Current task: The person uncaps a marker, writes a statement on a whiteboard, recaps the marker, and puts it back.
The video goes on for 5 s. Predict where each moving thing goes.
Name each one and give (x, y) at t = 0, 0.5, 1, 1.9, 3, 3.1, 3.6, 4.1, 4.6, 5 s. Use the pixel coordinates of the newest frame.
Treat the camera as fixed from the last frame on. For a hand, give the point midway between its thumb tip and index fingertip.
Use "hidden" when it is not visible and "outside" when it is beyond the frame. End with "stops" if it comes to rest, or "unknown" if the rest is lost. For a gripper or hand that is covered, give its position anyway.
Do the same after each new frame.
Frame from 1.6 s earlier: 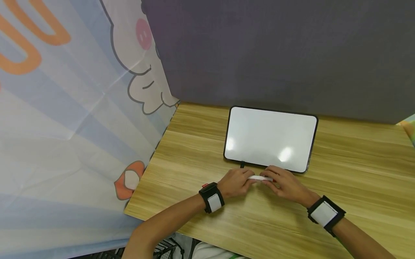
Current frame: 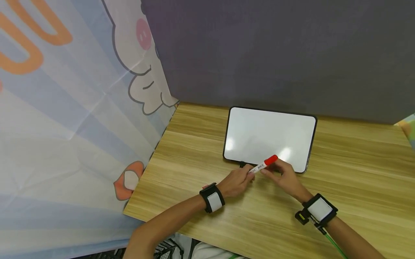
white marker with red end: (260, 167) (259, 170) (263, 170) (265, 170) (266, 173) (266, 174) (264, 174) (269, 174) stops
red marker cap: (271, 160) (258, 155) (261, 155) (253, 167) (257, 172) (256, 171) (256, 171) (235, 163) (224, 166) (223, 171)
left hand: (256, 177) (260, 180) (259, 178) (255, 169) (257, 175) (257, 175) (254, 175) (235, 166) (225, 168) (225, 173)
right hand: (265, 171) (261, 171) (264, 170) (265, 174) (260, 176) (259, 176) (256, 177) (265, 178) stops

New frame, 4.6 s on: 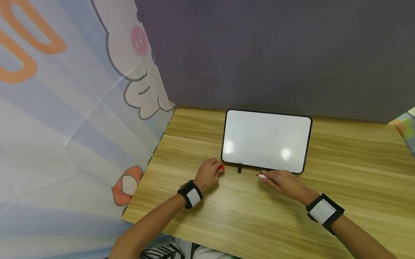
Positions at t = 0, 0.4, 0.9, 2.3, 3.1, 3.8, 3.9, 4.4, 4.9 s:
white marker with red end: (265, 177) (265, 176) (266, 175) (259, 174) (261, 160) (260, 148) (261, 148) (262, 149) (258, 138)
left hand: (223, 170) (224, 176) (225, 169) (256, 177) (248, 164) (247, 157) (247, 157) (243, 154) (227, 136)
right hand: (264, 180) (264, 179) (264, 178) (255, 178) (267, 151) (249, 150) (249, 150) (246, 151) (244, 135)

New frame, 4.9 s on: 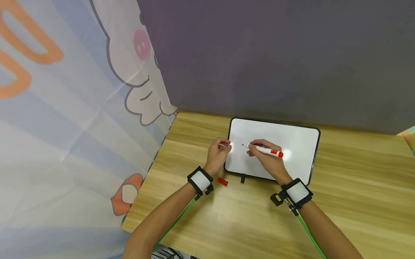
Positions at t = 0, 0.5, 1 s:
white marker with red end: (265, 150) (255, 145) (250, 142)
left hand: (231, 145) (227, 136) (229, 137)
right hand: (251, 146) (243, 142) (240, 140)

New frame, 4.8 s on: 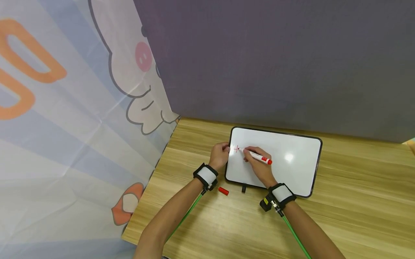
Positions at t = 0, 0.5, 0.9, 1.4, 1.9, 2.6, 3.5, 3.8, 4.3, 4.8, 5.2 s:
white marker with red end: (257, 156) (257, 156) (258, 155) (257, 156) (261, 157) (261, 156) (266, 155) (264, 155) (263, 157) (263, 157) (269, 156)
right hand: (245, 152) (245, 152) (247, 151) (245, 152) (250, 152) (250, 151) (254, 151) (253, 150) (252, 152) (252, 153) (256, 151)

